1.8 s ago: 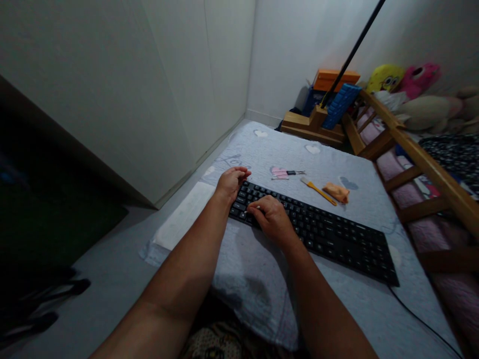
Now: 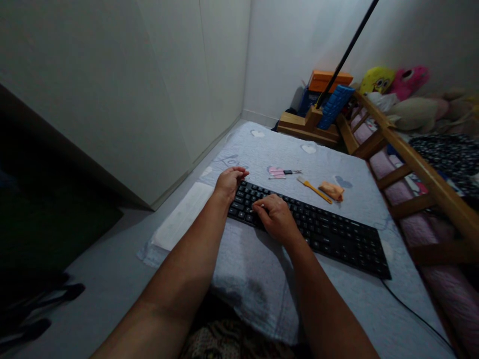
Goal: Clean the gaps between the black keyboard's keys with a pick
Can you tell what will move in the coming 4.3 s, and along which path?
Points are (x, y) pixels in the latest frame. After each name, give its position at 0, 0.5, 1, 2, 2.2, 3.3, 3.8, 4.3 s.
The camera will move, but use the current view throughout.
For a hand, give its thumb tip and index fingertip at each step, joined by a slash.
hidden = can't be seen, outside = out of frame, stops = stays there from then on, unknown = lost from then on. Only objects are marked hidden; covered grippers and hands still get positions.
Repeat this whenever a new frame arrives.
right hand: (255, 206)/(251, 211) (255, 209)/(250, 212) (259, 207)/(254, 209) (261, 207)/(256, 209) (259, 207)/(254, 209) (262, 212)/(258, 216) (264, 209)/(259, 212) (262, 207)/(256, 209)

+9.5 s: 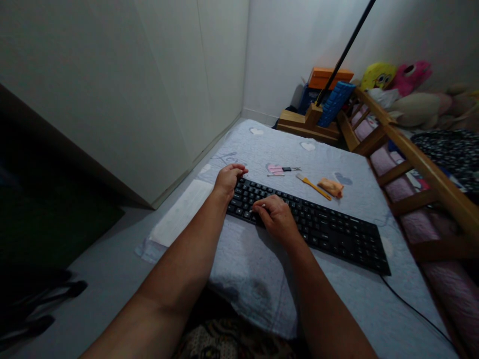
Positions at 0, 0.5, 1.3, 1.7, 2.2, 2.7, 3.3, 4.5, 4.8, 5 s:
thin white-tipped cleaning pick: (255, 207) (255, 205) (261, 204) (261, 206) (264, 205) (266, 206) (266, 208) (263, 210) stops
right hand: (256, 207)/(251, 210) (256, 203)/(250, 205) (261, 204)/(256, 207) (260, 203)/(256, 208) (265, 203)/(260, 206) (268, 203)/(263, 208) (266, 205)/(262, 211) (263, 207)/(258, 212) stops

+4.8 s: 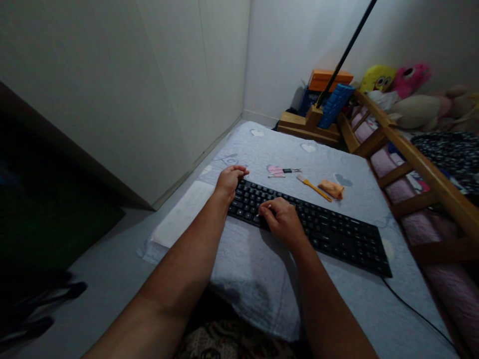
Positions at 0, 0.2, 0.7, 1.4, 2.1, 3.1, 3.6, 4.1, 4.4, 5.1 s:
thin white-tipped cleaning pick: (263, 210) (263, 210) (266, 211) (268, 206) (265, 206) (263, 209) (267, 210) (269, 208) (268, 212) (273, 215)
right hand: (263, 208)/(258, 214) (263, 208)/(258, 214) (266, 208)/(262, 215) (268, 204)/(263, 209) (264, 205)/(259, 208) (262, 208)/(258, 214) (267, 209)/(263, 216) (268, 206)/(264, 210) (267, 210)/(262, 214) (274, 213)/(269, 219)

